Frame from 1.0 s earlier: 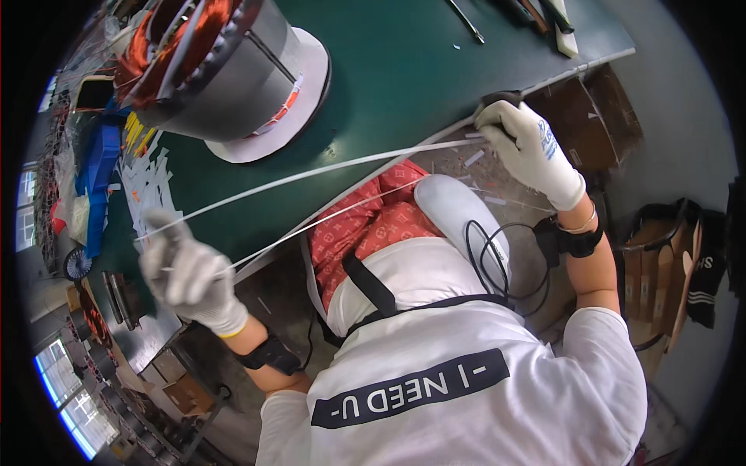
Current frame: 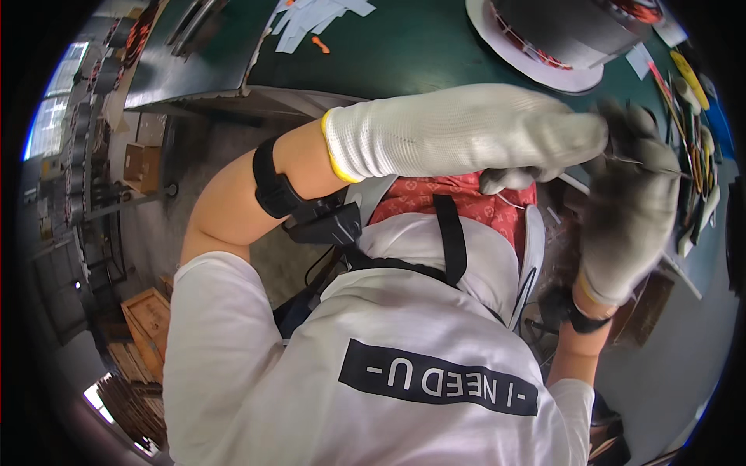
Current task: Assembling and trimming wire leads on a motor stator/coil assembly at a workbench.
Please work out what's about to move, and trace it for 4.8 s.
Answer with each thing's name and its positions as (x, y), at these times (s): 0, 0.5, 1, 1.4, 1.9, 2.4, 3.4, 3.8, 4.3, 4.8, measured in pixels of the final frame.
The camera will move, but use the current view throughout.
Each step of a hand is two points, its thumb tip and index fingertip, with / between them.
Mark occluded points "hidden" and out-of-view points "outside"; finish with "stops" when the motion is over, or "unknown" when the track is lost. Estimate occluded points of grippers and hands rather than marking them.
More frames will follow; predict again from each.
white binding cord: (624, 161) (435, 175) (461, 192) (537, 174) (517, 181) (525, 193) (551, 150) (569, 155) (558, 128) (541, 122)
small dark snips: (698, 300) (710, 319) hidden hidden hidden (587, 192) (609, 191) (622, 165) hidden hidden
left hand: (596, 174)/(575, 171) (238, 125)/(240, 134) (370, 138)/(365, 145) (502, 126)/(506, 190) (513, 190)/(514, 187) (503, 215)/(503, 199) (515, 118)/(525, 97) (567, 149)/(536, 146) (548, 104)/(538, 103) (531, 88)/(543, 74)
right hand: (650, 169)/(639, 121) (703, 306)/(710, 299) (659, 266)/(672, 243) (577, 189)/(577, 184) (540, 212)/(532, 198) (537, 202)/(538, 192) (564, 196)/(570, 187) (580, 164)/(581, 155) (574, 132)/(577, 101) (559, 110)/(553, 93)

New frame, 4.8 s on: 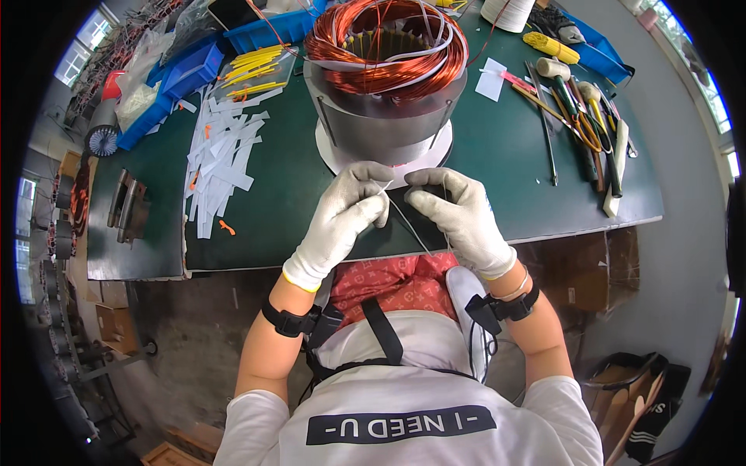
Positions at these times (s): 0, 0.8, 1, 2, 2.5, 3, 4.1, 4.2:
white binding cord: (403, 218) (378, 224) (409, 201) (404, 230) (409, 226) (413, 228) (412, 222) (412, 219)
small dark snips: hidden hidden hidden (465, 190) (471, 179) (468, 199) (474, 206) (478, 205)
left hand: (380, 199)/(389, 176) (365, 188)/(367, 156) (396, 211)/(387, 158) (395, 218)/(400, 198) (406, 227)/(404, 230) (397, 225)/(410, 214) (379, 208)/(367, 180) (379, 209)/(369, 185)
right hand: (414, 198)/(408, 181) (430, 206)/(427, 198) (411, 207)/(395, 200) (427, 235)/(431, 228) (437, 229)/(438, 217) (431, 241)/(432, 235) (456, 252)/(437, 233) (457, 252)/(439, 232)

